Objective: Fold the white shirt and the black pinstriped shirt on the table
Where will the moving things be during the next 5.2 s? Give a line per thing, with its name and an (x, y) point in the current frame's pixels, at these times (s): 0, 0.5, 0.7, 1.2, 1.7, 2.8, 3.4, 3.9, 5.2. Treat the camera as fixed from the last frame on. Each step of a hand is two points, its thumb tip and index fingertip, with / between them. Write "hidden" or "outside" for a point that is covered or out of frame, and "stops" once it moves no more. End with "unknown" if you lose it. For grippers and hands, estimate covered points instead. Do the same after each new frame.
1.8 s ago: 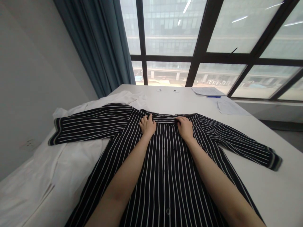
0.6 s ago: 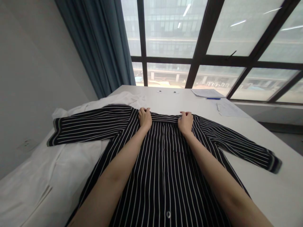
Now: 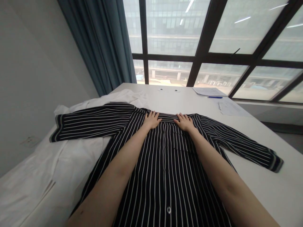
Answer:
left hand: (161, 118)/(158, 113) (153, 116)/(153, 110) (162, 120)/(163, 115) (162, 121)/(159, 114) (169, 132)/(168, 123) (168, 131)/(168, 125) (91, 113)/(84, 109) (83, 106)/(79, 102) (126, 123)/(130, 117)
right hand: (174, 119)/(177, 114) (184, 118)/(187, 112) (174, 122)/(173, 116) (175, 124)/(177, 117) (178, 131)/(178, 124) (190, 128)/(188, 124) (189, 127)/(188, 124) (189, 128)/(188, 125) (164, 153)/(157, 155)

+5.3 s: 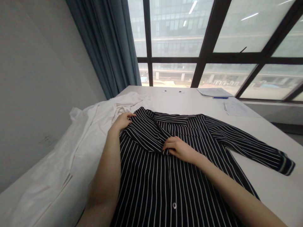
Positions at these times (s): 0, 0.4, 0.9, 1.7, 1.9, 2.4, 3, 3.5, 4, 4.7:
left hand: (130, 122)/(135, 116) (139, 115)/(144, 114) (150, 126)/(149, 119) (159, 132)/(155, 124) (160, 131)/(155, 124) (160, 133)/(158, 123) unknown
right hand: (169, 149)/(161, 152) (166, 141)/(162, 143) (166, 148)/(160, 139) (167, 145)/(163, 137) stops

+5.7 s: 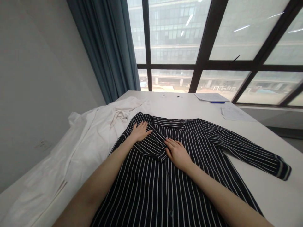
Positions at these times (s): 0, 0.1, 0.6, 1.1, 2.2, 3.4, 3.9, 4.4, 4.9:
left hand: (151, 129)/(147, 123) (151, 129)/(147, 123) (161, 140)/(159, 133) (157, 133)/(156, 125) (158, 135)/(156, 128) (161, 143)/(159, 134) (162, 143)/(160, 134) (165, 145)/(165, 136) (165, 147)/(168, 141)
right hand: (166, 148)/(163, 142) (166, 148)/(163, 142) (166, 148)/(163, 142) (166, 148)/(163, 142) (163, 152)/(160, 147) (167, 155)/(161, 145) unknown

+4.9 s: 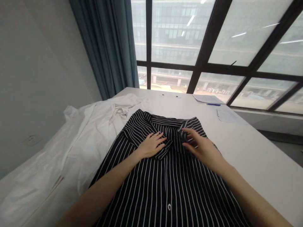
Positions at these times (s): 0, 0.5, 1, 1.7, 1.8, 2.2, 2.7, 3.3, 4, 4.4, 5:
left hand: (164, 145)/(167, 139) (166, 145)/(164, 144) (166, 148)/(166, 147) (168, 148)/(173, 144) (168, 150)/(174, 144) (169, 149)/(175, 141) (168, 146)/(173, 142) (166, 143)/(170, 142) (171, 150)/(175, 146) (173, 157)/(179, 152) (176, 159)/(180, 150)
right hand: (186, 143)/(183, 131) (185, 141)/(181, 138) (203, 138)/(204, 139) (208, 136)/(208, 137) (205, 135)/(205, 135) (203, 135)/(205, 135) (204, 134)/(202, 131) (181, 157)/(177, 150) (187, 145)/(184, 145) (188, 136)/(187, 131) (191, 128)/(191, 124)

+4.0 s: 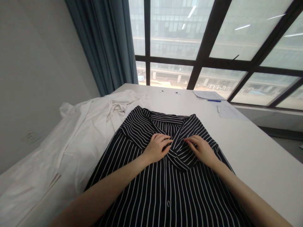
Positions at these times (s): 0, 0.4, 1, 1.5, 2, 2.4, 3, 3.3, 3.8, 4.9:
left hand: (170, 147)/(174, 142) (172, 154)/(179, 149) (175, 156)/(179, 147) (174, 155)/(178, 145) (167, 143)/(167, 141) (164, 147)/(167, 142) (160, 139)/(164, 137) (156, 130)/(160, 127) (159, 147)/(164, 144) (167, 146)/(167, 136)
right hand: (187, 142)/(183, 141) (188, 133)/(186, 127) (190, 125)/(191, 121) (185, 137)/(184, 130) (179, 145)/(174, 141) (174, 151)/(171, 145) (178, 147)/(175, 142) (178, 145)/(173, 144) (178, 147)/(173, 144) (178, 144)/(173, 139)

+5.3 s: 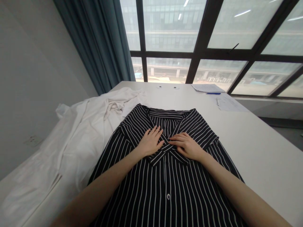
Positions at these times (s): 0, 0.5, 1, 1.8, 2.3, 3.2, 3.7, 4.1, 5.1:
black pinstriped shirt: (165, 154) (165, 154) (165, 154) (165, 154) (165, 154) (165, 155) (166, 157) (170, 186) (175, 173)
left hand: (164, 141)/(164, 130) (153, 129)/(151, 120) (143, 117)/(141, 112) (175, 147)/(177, 138) (175, 147)/(177, 138) (139, 112)/(138, 110) (137, 108)/(135, 107) (93, 172)/(102, 177) (123, 120)/(125, 113)
right hand: (178, 146)/(167, 144) (177, 146)/(168, 144) (177, 146)/(168, 144) (182, 135)/(179, 128) (192, 126)/(191, 120) (193, 110)/(194, 109) (212, 109)/(212, 108) unknown

